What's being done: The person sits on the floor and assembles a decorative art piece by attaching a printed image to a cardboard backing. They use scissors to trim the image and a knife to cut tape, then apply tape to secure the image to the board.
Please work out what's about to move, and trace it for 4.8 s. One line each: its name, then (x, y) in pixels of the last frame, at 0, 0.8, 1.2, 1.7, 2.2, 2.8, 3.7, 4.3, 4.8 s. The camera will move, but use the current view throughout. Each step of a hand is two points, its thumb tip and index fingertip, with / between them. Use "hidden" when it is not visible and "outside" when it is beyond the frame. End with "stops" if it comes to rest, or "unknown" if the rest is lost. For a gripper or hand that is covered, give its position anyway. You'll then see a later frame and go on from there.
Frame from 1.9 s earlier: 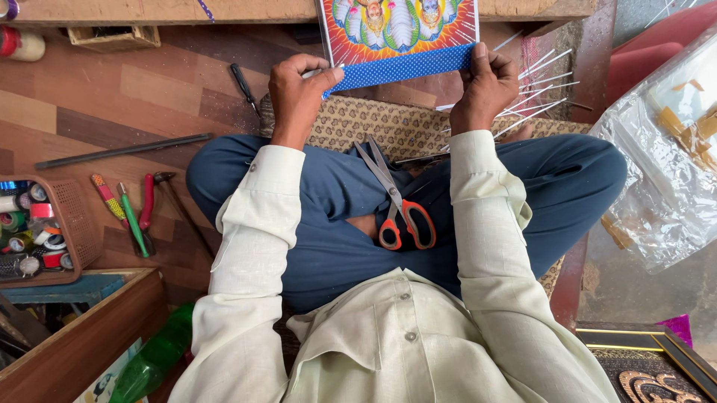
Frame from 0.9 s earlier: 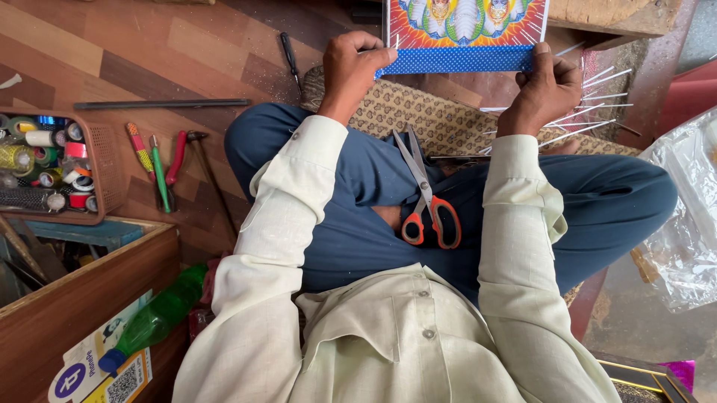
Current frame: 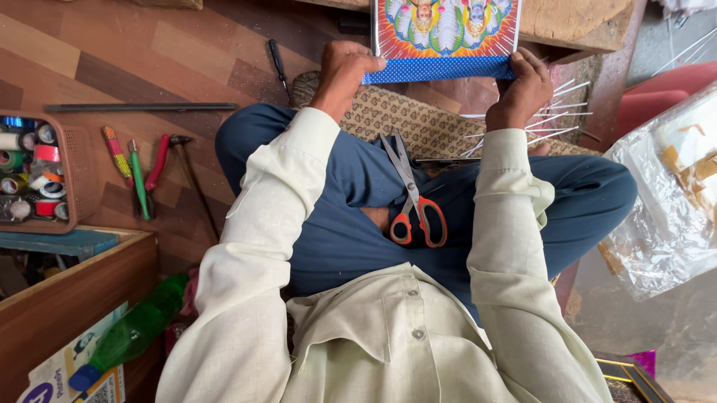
printed picture board with cardboard backing: (446, 27) (435, 30) (440, 43) (440, 43) (440, 43) (440, 43) (440, 43) (440, 43) (458, 1)
orange-handled scissors: (412, 191) (412, 191) (411, 193) (411, 191) (398, 155) (392, 133) (402, 167) (405, 198) (405, 198)
roll of blue polka-dot tape: hidden hidden hidden (376, 87) (370, 87) (371, 86) (377, 87) (377, 89) (339, 22)
left hand: (381, 61)/(375, 60) (380, 62)/(378, 59) (380, 59)/(380, 57) (382, 67)/(385, 65) (378, 67)/(381, 65) (379, 64)/(380, 69) (382, 69)/(388, 67) (383, 70)/(387, 69) (340, 21)/outside
right hand: (522, 54)/(525, 45) (476, 96)/(516, 46) (404, 220)/(414, 209) (399, 225)/(425, 205) (404, 169)/(385, 166) (388, 146)/(379, 140) (397, 187)/(405, 167) (452, 81)/(445, 76) (456, 50)/(456, 46)

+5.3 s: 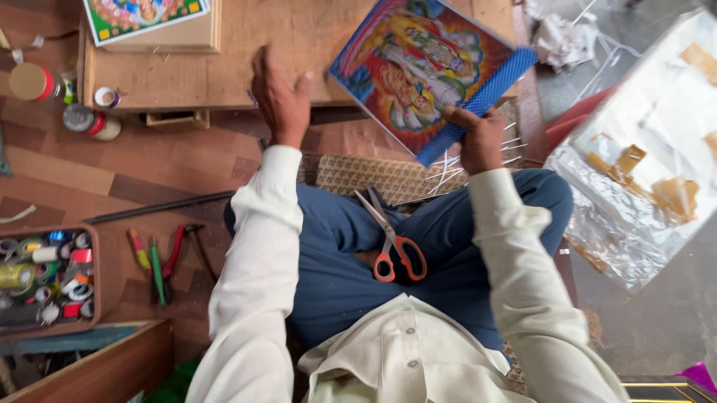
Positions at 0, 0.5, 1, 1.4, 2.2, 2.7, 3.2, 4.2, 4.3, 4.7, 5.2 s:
printed picture board with cardboard backing: (426, 76) (407, 123) (406, 123) (413, 121) (391, 118) (403, 117) (415, 116) (418, 120) stops
roll of blue polka-dot tape: (293, 99) (273, 83) stops
black-handled knife: (414, 202) (414, 202) (414, 202) (414, 202) (414, 202) (414, 202) (414, 202) (521, 126) (522, 130) (473, 150) (468, 152)
left hand: (314, 71)/(271, 34) (386, 105)/(381, 88) (376, 91)/(375, 92) (375, 86)/(374, 89) (374, 79)/(376, 85) unknown
right hand: (450, 112)/(454, 106) (449, 105)/(442, 92) (466, 105)/(470, 101) (480, 91)/(483, 97) (420, 89)/(428, 87) unknown

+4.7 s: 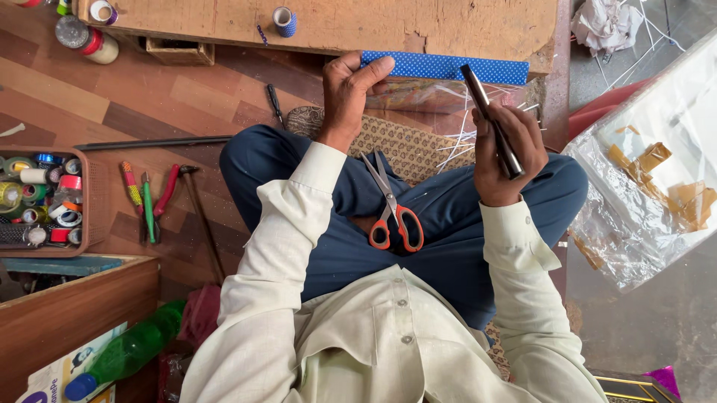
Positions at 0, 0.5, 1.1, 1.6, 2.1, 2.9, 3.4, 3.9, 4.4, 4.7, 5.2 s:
printed picture board with cardboard backing: (439, 83) (439, 82) (438, 78) (437, 80) (438, 82) (438, 82) (427, 82) (424, 85) (431, 79) (426, 76) (424, 77)
black-handled knife: (492, 121) (486, 122) (491, 95) (460, 128) (455, 128) (491, 110) (388, 168) (416, 170) stops
left hand: (386, 60)/(388, 68) (385, 58)/(389, 64) (389, 59)/(390, 69) (389, 59)/(389, 70) (388, 62)/(389, 71) (387, 65)/(387, 75) (379, 60)/(375, 43) (382, 55)/(383, 53) (384, 48)/(381, 49) (388, 43)/(389, 47) (373, 29)/(379, 30)
right hand: (484, 117)/(494, 104) (475, 119)/(487, 108) (481, 95)/(492, 83) (461, 122)/(465, 115) (456, 120)/(459, 114) (479, 113)/(482, 106) (401, 169)/(391, 160) (408, 62)/(423, 63) (423, 54)/(433, 53) (427, 53)/(433, 30) (425, 60)/(422, 64)

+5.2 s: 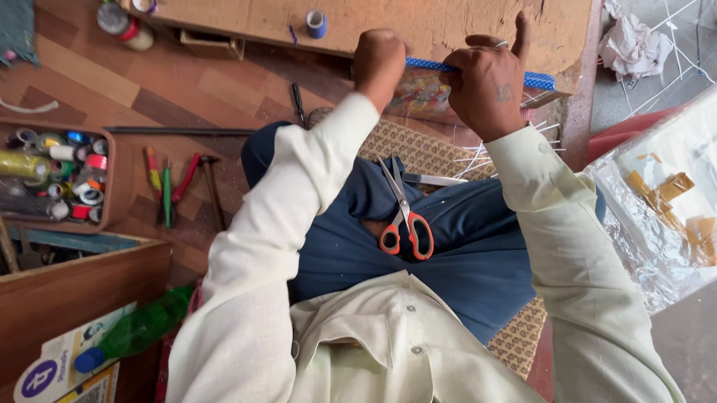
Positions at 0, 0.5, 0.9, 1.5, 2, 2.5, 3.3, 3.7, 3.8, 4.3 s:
printed picture board with cardboard backing: (448, 90) (477, 95) (481, 93) (466, 92) (471, 85) (465, 84) (466, 84) (450, 73) (454, 73) (457, 74)
left hand: (403, 38)/(408, 40) (481, 90)/(481, 42) (503, 68)/(482, 68) (499, 56)/(486, 44) (463, 52)/(467, 50) (429, 41)/(422, 36) (413, 40)/(406, 33) (402, 34)/(402, 20) (404, 43)/(403, 22) (408, 22)/(398, 14)
right hand: (451, 73)/(448, 77) (532, 88)/(536, 91) (539, 75)/(539, 80) (515, 95)/(532, 75) (491, 77)/(493, 63) (541, 73)/(544, 65) (538, 89)/(555, 56) (507, 65)/(509, 46) (508, 57)/(507, 50) (505, 62)/(506, 52)

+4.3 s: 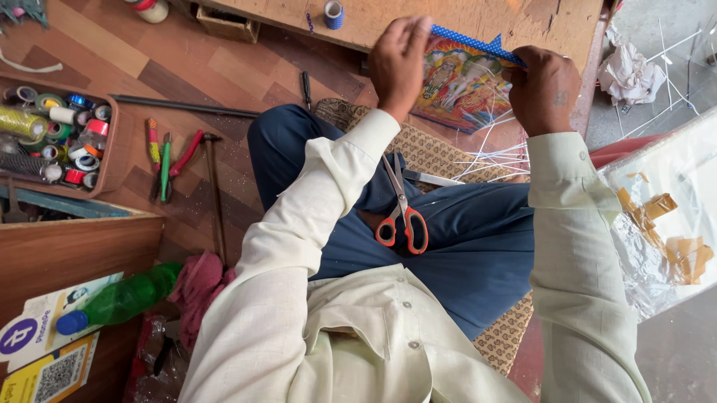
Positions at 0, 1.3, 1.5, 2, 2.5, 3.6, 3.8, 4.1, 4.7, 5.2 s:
printed picture board with cardboard backing: (465, 78) (451, 92) (482, 79) (408, 50) (403, 45) (409, 33) (403, 54) (407, 61) (422, 62) (445, 68)
orange-handled scissors: (402, 204) (402, 204) (402, 204) (401, 204) (409, 202) (437, 193) (444, 197) (447, 189) (452, 188) (472, 179)
left hand: (424, 23)/(415, 15) (474, 113)/(477, 125) (490, 104)/(503, 106) (431, 105)/(440, 91) (428, 109)/(432, 91) (427, 106)/(432, 87) (423, 110)/(430, 93) (427, 115)/(433, 106) (435, 123)/(444, 124) (444, 145)/(453, 148)
right hand: (512, 71)/(513, 62) (503, 87)/(502, 80) (487, 131)/(491, 105) (399, 239)/(409, 217) (411, 222)/(398, 224) (437, 221)/(416, 200) (442, 229)/(422, 195) (438, 223)/(426, 185) (423, 211)/(435, 185) (444, 204)/(449, 177)

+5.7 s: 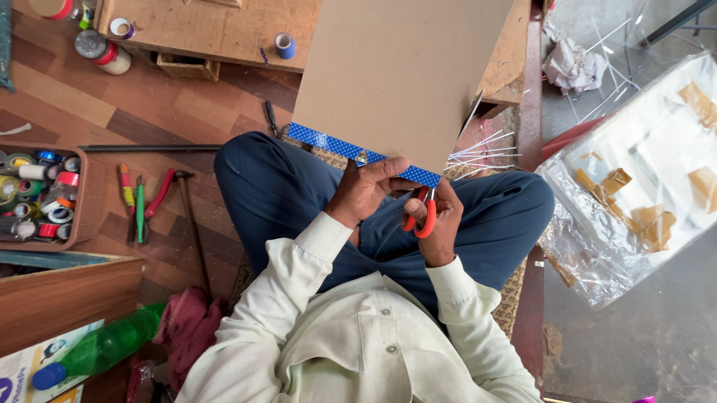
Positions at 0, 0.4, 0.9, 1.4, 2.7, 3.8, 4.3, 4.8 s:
printed picture board with cardboard backing: (398, 76) (400, 71) (410, 74) (410, 73) (401, 101) (443, 100) (443, 110) (428, 110)
orange-handled scissors: (435, 188) (428, 195) (445, 179) (447, 170) (479, 142) (373, 213) stops
left hand: (397, 160)/(406, 156) (400, 161)/(406, 164) (399, 171)/(404, 172) (397, 170)/(400, 166) (378, 195)/(381, 173) (354, 131)/(356, 135) (335, 122)/(356, 143) (343, 135)/(358, 138)
right hand: (409, 201)/(413, 180) (406, 200)/(414, 182) (425, 196)/(428, 163) (426, 180)/(430, 156) (455, 142)/(457, 150) (420, 176)/(429, 152) stops

